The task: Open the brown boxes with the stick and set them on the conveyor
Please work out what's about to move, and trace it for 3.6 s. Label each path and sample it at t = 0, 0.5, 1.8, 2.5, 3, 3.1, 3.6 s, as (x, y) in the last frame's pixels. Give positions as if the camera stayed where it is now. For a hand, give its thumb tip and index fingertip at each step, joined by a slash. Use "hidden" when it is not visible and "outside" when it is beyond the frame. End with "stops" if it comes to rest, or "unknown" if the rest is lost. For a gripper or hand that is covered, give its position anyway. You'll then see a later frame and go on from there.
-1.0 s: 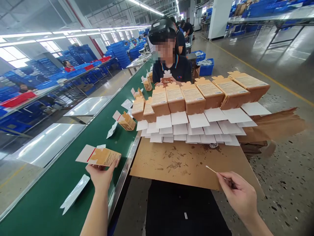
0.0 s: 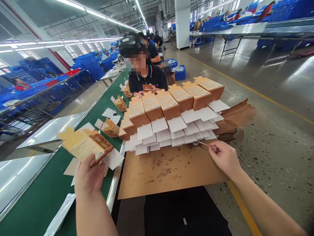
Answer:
thin wooden stick: (206, 145) (196, 151) (190, 169) (196, 161) (201, 143) (196, 149) (164, 183)
brown carton: (90, 147) (139, 171) (87, 187) (110, 124) stops
brown carton: hidden hidden (121, 123) (121, 124) (99, 164) (121, 172) (140, 172)
left hand: (98, 148)/(98, 145) (149, 175)/(140, 169) (110, 183)/(85, 192) (112, 122)/(111, 126) (101, 169)/(102, 163) (120, 179)/(118, 172) (150, 178)/(137, 170)
right hand: (207, 144)/(209, 151) (196, 153)/(196, 158) (194, 169)/(196, 176) (201, 162)/(202, 168) (203, 143)/(201, 148) (201, 142)/(200, 147) (171, 180)/(170, 189)

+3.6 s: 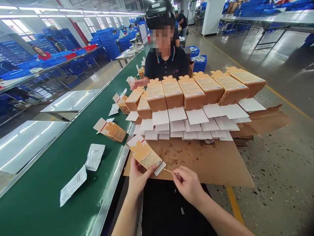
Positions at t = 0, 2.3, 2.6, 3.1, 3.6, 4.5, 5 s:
thin wooden stick: (168, 171) (215, 145) (213, 144) (174, 167) (187, 171) (214, 160) (220, 152)
brown carton: (146, 156) hidden (119, 131) (119, 131) (119, 131) (119, 131) hidden
brown carton: (133, 100) hidden (149, 157) (153, 156) (160, 160) (117, 112) (117, 112)
right hand: (175, 171)/(173, 178) (218, 146)/(216, 152) (214, 144)/(210, 149) (177, 167)/(174, 175) (193, 172)/(192, 180) (220, 162)/(218, 168) (226, 154)/(223, 161)

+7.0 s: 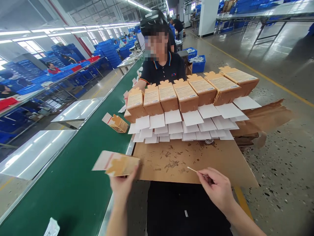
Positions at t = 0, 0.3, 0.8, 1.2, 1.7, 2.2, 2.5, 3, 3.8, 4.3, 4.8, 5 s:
thin wooden stick: (193, 170) (197, 162) (205, 157) (217, 146) (215, 143) (170, 173) (183, 167) (185, 170) (205, 158) (191, 164) (178, 170) (168, 175)
brown carton: (123, 165) (99, 161) (118, 124) stops
brown carton: (129, 115) (129, 115) (130, 115) (102, 124) (141, 163) (149, 160) (155, 165) (157, 164) (102, 154) stops
brown carton: hidden hidden hidden hidden hidden (134, 126) (134, 126) (134, 126) (134, 126) (137, 152) (146, 159) (149, 158)
left hand: (131, 163)/(116, 162) (114, 164)/(91, 168) (130, 106)/(129, 112) (101, 131)/(102, 130) (145, 167)/(139, 160) (156, 166)/(146, 159) (163, 171)/(149, 164) (166, 169)/(153, 163) (108, 163)/(86, 163) (137, 152)/(137, 149) (153, 162)/(141, 156) (155, 162)/(142, 157)
right hand: (198, 171)/(197, 179) (204, 165)/(203, 171) (211, 159)/(211, 165) (221, 147)/(220, 155) (214, 143)/(213, 148) (173, 172)/(172, 182) (187, 167)/(187, 177) (189, 170)/(190, 180) (209, 159)/(209, 164) (213, 141)/(212, 147) (184, 170)/(182, 177) (170, 174)/(169, 182)

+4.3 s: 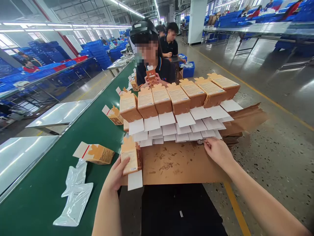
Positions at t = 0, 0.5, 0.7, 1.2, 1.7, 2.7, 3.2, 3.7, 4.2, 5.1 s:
thin wooden stick: (185, 165) (173, 171) (163, 178) (173, 172) (183, 173) (191, 162) (197, 162) (208, 142) (204, 145) (177, 172)
brown carton: (131, 156) (141, 162) (144, 162) (148, 165) (139, 168) (111, 127) stops
brown carton: (129, 106) (129, 106) (129, 106) (129, 106) (129, 106) (129, 106) (130, 107) (82, 132) (136, 164) (148, 165)
left hand: (130, 156)/(130, 154) (148, 166)/(135, 160) (150, 165)/(136, 162) (157, 172)/(140, 165) (147, 169)/(131, 168) (100, 176)/(72, 187) (122, 102)/(122, 111) (115, 149)/(124, 151) (147, 168)/(137, 162) (156, 169)/(141, 165)
right hand: (205, 141)/(204, 147) (179, 171)/(177, 179) (165, 177)/(164, 185) (179, 172)/(178, 181) (188, 173)/(188, 182) (198, 165)/(198, 171) (202, 165)/(202, 170) (212, 144)/(211, 151) (204, 147)/(202, 152) (182, 172)/(180, 181)

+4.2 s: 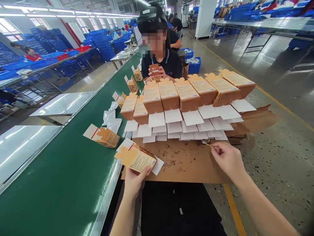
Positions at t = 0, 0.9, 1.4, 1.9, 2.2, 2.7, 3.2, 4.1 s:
thin wooden stick: (208, 145) (179, 170) (182, 172) (198, 164) (195, 163) (213, 162) (222, 164) hidden
brown carton: (139, 160) (151, 161) (146, 160) (81, 177) (85, 171) (108, 108) stops
brown carton: (129, 107) (129, 107) (129, 107) (129, 107) (129, 107) (129, 107) (133, 126) (141, 161)
left hand: (149, 165)/(139, 157) (157, 165)/(142, 160) (154, 164)/(140, 158) (102, 173)/(79, 174) (104, 170)/(83, 172) (73, 166)/(44, 168) unknown
right hand: (208, 147)/(206, 151) (184, 171)/(182, 179) (188, 173)/(187, 182) (202, 166)/(203, 171) (198, 166)/(200, 171) (216, 165)/(217, 169) (225, 167)/(226, 171) (209, 143)/(207, 148)

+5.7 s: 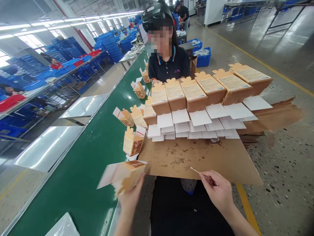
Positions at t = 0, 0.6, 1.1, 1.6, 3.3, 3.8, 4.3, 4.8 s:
thin wooden stick: (196, 170) (188, 164) (204, 164) (220, 142) (182, 179) (191, 170) (200, 171) hidden
brown carton: (128, 176) (105, 160) (121, 120) stops
brown carton: (132, 142) (132, 142) (132, 142) hidden (148, 164) (107, 157) stops
brown carton: (139, 117) (139, 117) (139, 117) (139, 117) (139, 117) (139, 117) (136, 138) (141, 168)
left hand: (138, 171)/(132, 168) (122, 162)/(105, 162) (131, 144)/(124, 132) unknown
right hand: (199, 172)/(198, 179) (192, 166)/(193, 172) (209, 167)/(210, 172) (224, 143)/(222, 149) (190, 181)/(188, 190) (198, 172)/(195, 180) (207, 174)/(205, 179) (220, 141)/(218, 146)

